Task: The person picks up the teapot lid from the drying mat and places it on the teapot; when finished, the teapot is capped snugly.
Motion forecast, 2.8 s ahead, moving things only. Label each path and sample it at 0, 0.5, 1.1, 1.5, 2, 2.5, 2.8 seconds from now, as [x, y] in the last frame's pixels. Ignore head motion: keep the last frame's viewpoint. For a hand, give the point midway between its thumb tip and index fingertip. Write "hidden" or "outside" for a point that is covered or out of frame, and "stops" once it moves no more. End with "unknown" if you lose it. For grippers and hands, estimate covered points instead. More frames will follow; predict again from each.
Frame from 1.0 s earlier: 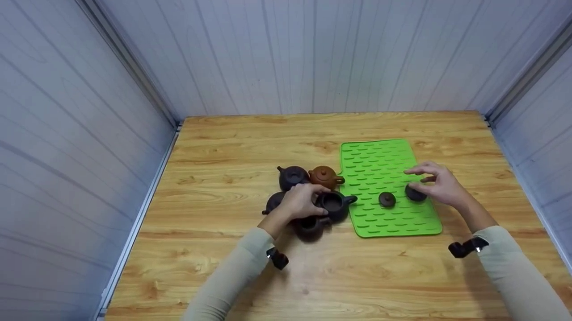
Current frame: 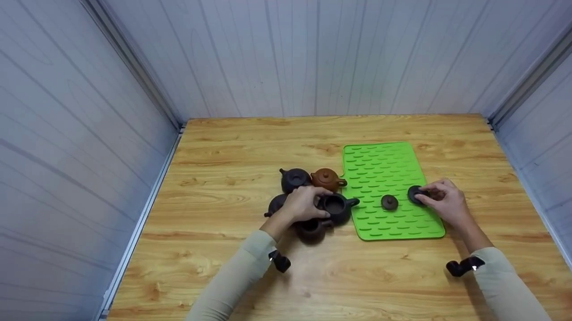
wide black teapot lid: [418, 195] [418, 196] [417, 197] [419, 194] [415, 191] [405, 191] [394, 193]
right hand: [415, 191] [415, 192] [415, 192] [417, 189] [415, 187] [402, 187] [391, 192]

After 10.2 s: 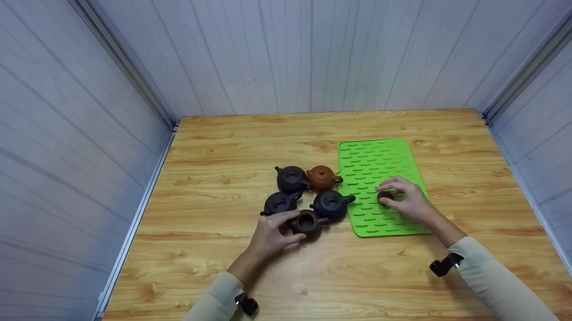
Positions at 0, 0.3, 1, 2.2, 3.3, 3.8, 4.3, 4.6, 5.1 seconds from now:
small dark brown teapot lid: [385, 199] [385, 199] [385, 199] [377, 204] [343, 206] [328, 204] [316, 210] [311, 216] [307, 219]
right hand: [375, 193] [379, 195] [382, 196] [373, 201] [341, 205] [324, 205] [314, 208] [309, 213] [305, 219]

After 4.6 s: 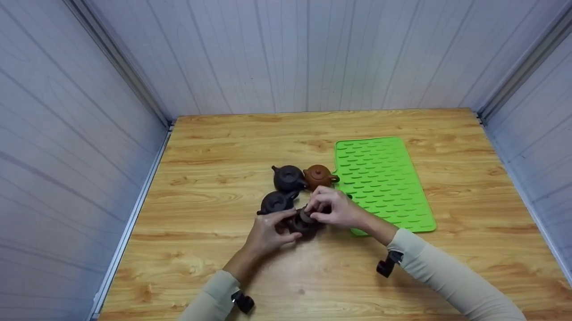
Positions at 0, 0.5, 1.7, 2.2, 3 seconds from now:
left hand: [296, 221] [295, 221] [295, 221] [295, 220] [280, 208]
right hand: [306, 213] [302, 218] [299, 218] [302, 217] [325, 202]

